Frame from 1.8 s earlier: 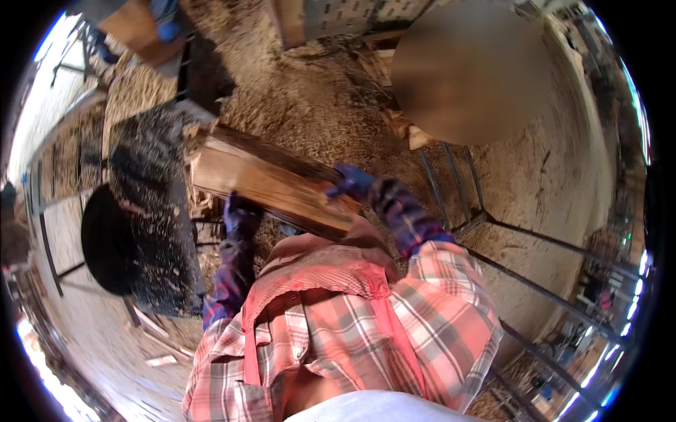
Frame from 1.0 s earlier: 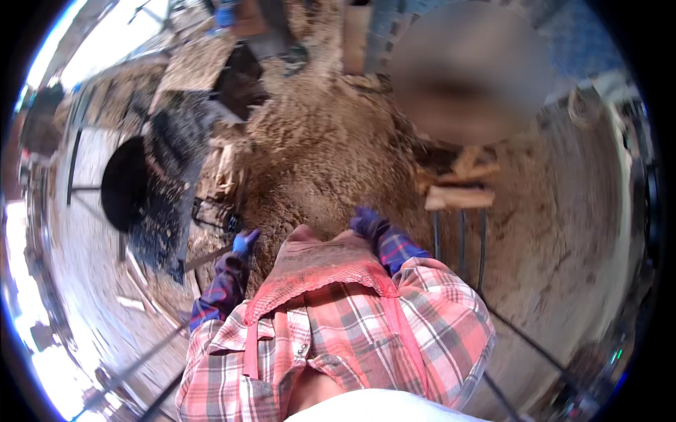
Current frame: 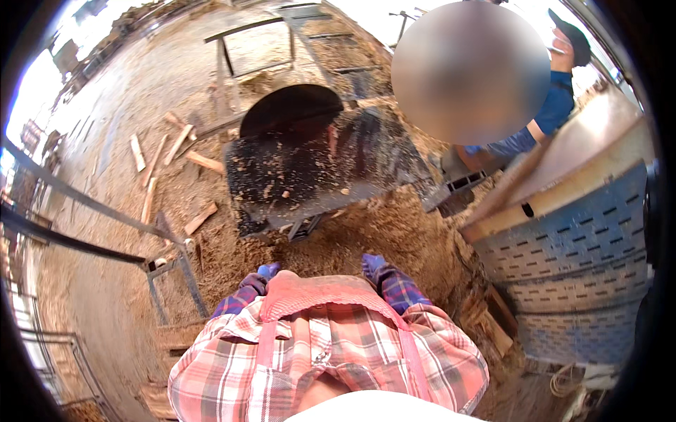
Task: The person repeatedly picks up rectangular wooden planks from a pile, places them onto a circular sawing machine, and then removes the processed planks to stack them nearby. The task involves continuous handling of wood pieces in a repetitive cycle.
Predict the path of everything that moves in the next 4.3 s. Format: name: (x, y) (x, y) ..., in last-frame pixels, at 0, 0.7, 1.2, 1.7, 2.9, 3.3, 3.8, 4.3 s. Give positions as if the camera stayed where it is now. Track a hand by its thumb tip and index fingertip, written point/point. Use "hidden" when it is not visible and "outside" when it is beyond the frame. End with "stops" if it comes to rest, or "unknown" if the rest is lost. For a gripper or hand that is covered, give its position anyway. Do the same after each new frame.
thin wood offcut: hidden hidden hidden hidden hidden hidden (330, 110) (225, 234)
left hand: (284, 272)/(280, 272) (299, 277)/(300, 271) (287, 286)/(289, 282) (281, 280)/(283, 275) (318, 247)/(320, 247) (333, 245)/(336, 246) (288, 256)/(293, 254) (241, 245)/(243, 245)
right hand: (363, 257)/(364, 262) (375, 282)/(376, 282) (365, 281)/(365, 281) (359, 273)/(359, 275) (441, 190)/(465, 177) (436, 173)/(436, 166) (333, 155)/(340, 155) (249, 265)/(250, 253)

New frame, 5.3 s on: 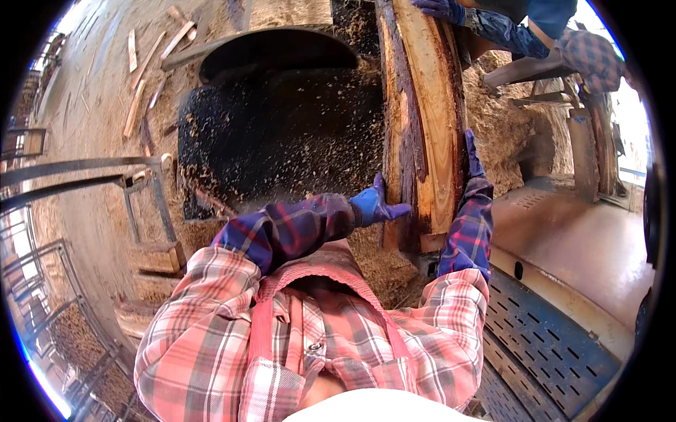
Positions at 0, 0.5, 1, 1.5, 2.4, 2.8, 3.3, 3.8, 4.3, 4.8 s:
yellow slab with dark bark edges: (425, 137) (370, 143) (317, 156) (215, 207) (346, 421) (353, 399) hidden hidden hidden hidden
pale sawn plank: hidden hidden hidden (185, 208) (185, 208) (185, 208) (185, 208) (185, 208) (183, 163) (174, 193)
wide sawdust-covered plank: hidden hidden hidden hidden hidden hidden (368, 96) (344, 101) (241, 142) (235, 180)
left hand: (407, 211)/(376, 176) (345, 209)/(328, 186) (300, 210)/(294, 190) (228, 254)/(240, 255) (336, 395)/(354, 383) (288, 278)/(292, 263) (274, 144)/(283, 138) (293, 107)/(303, 109) (210, 204)/(209, 187) (215, 179)/(228, 175)
right hand: (463, 140)/(454, 133) (423, 134)/(417, 126) (376, 132)/(374, 125) (264, 156)/(275, 149) (342, 406)/(335, 396) (294, 271)/(297, 263) (381, 202)/(388, 199) (356, 165)/(360, 158) (337, 115)/(337, 112) (289, 202)/(289, 189)

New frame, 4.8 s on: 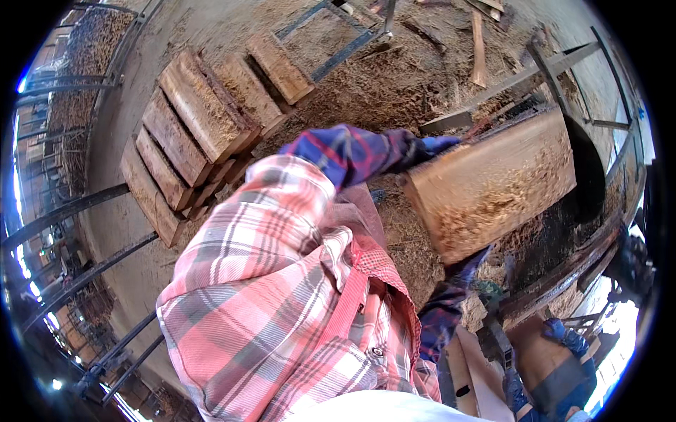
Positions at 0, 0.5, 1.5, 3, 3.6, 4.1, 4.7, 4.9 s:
pale sawn plank: (481, 135) (322, 71) hidden hidden hidden hidden hidden hidden
wide sawdust-covered plank: (492, 185) (366, 106) (245, 79) hidden hidden hidden hidden hidden
tan slab with bark edges: hidden hidden (555, 285) (434, 248) (296, 347) (304, 338) (304, 338) hidden
reddish-brown wood slab: hidden hidden hidden hidden (495, 326) (520, 298) (338, 363) (294, 376)
left hand: (457, 141)/(461, 150) (323, 130)/(333, 120) (419, 102)/(426, 103) (465, 208)/(445, 216) (392, 332)/(389, 326) (496, 246)/(497, 243) (374, 354)/(368, 353) (333, 384)/(330, 381)
right hand: (492, 242)/(486, 226) (501, 112)/(499, 108) (463, 214)/(463, 209) (388, 297)/(390, 290) (287, 340)/(288, 335) (492, 272)/(481, 272) (298, 325)/(301, 324) (270, 342)/(271, 338)

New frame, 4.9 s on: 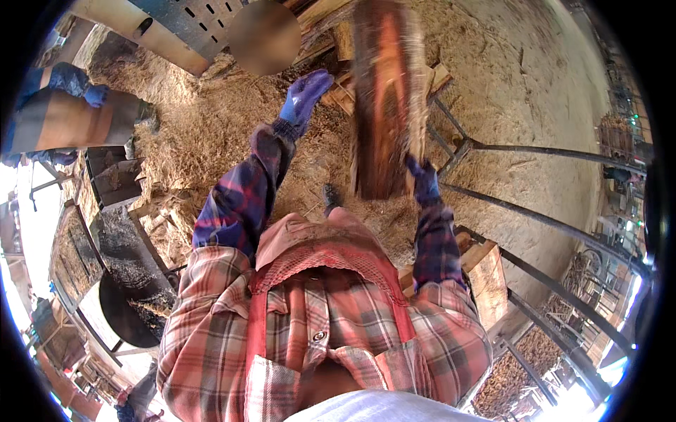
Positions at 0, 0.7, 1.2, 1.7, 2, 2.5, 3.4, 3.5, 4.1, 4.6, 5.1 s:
reddish-brown wood slab: (387, 100) (409, 71) (409, 71) hidden hidden hidden hidden hidden hidden hidden hidden
narrow dark bark strip: hidden hidden hidden hidden hidden hidden (101, 216) (95, 219) (115, 217) (118, 208) (128, 240)
thick rough bark slab: hidden hidden hidden hidden hidden hidden (94, 196) (91, 199) (102, 191) (106, 187) (113, 214)
left hand: (315, 82)/(325, 76) (205, 129)/(215, 129) (237, 128)/(242, 123) (239, 202)/(247, 202) (253, 229)/(261, 226) (212, 298)/(214, 290) (122, 250)/(127, 242) (108, 235)/(113, 226) (106, 218)/(112, 210) (103, 219)/(106, 213) (117, 252)/(120, 243)
right hand: (411, 157)/(409, 153) (429, 145)/(429, 149) (386, 130)/(381, 124) (342, 110)/(348, 114) (286, 145)/(292, 146) (221, 221)/(227, 220) (106, 188)/(91, 166) (100, 190)/(86, 168) (96, 174)/(100, 170) (96, 164)/(102, 164) (106, 200)/(108, 195)

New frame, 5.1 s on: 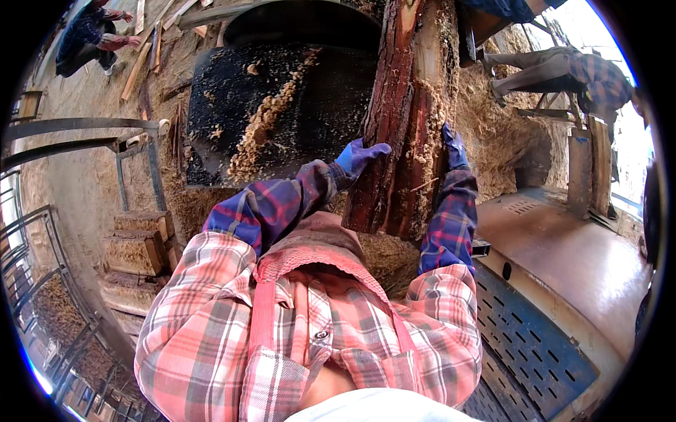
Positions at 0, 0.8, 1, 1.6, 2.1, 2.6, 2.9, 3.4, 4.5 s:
narrow dark bark strip: (380, 127) (240, 132) (173, 122) hidden hidden hidden hidden hidden hidden
thick rough bark slab: (423, 137) (376, 126) (377, 123) (228, 152) (304, 270) (387, 362) (388, 353) hidden hidden
wide orange-brown plank: hidden hidden hidden hidden hidden hidden (409, 160) (399, 140) (228, 154)
left hand: (386, 148)/(390, 141) (247, 170)/(252, 157) (173, 119)/(182, 116) (209, 198)/(201, 179) (288, 241)/(298, 253) (375, 362)/(378, 354) (278, 245)/(281, 242) (325, 144)/(328, 135) (170, 182)/(172, 171)
right hand: (443, 126)/(442, 124) (409, 122)/(407, 116) (408, 118)/(408, 114) (257, 156)/(275, 137) (336, 289)/(318, 274) (369, 372)/(370, 367) (318, 266)/(322, 258) (401, 197)/(396, 182) (308, 137)/(308, 122)

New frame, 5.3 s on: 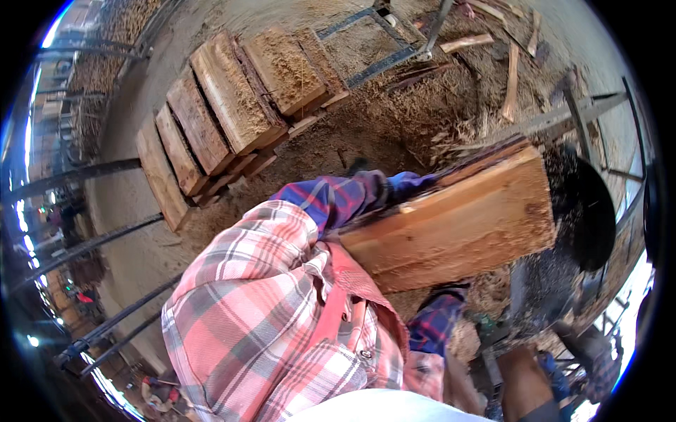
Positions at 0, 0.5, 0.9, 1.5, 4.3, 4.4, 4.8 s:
wide orange-brown plank: (449, 224) (360, 86) (279, 60) (279, 60) hidden hidden hidden
rough brown wood slab: hidden hidden hidden hidden (492, 268) (472, 283) (363, 384)
left hand: (426, 183)/(425, 189) (299, 101)/(308, 93) (290, 114)/(285, 105) (400, 220)/(398, 216) (428, 260)/(424, 261) (459, 261)/(452, 265) (383, 393)/(384, 392)
right hand: (483, 266)/(476, 253) (381, 57)/(369, 64) (314, 94)/(320, 77) (411, 297)/(409, 295) (474, 289)/(472, 300) (454, 308)/(452, 307) (339, 372)/(344, 367)

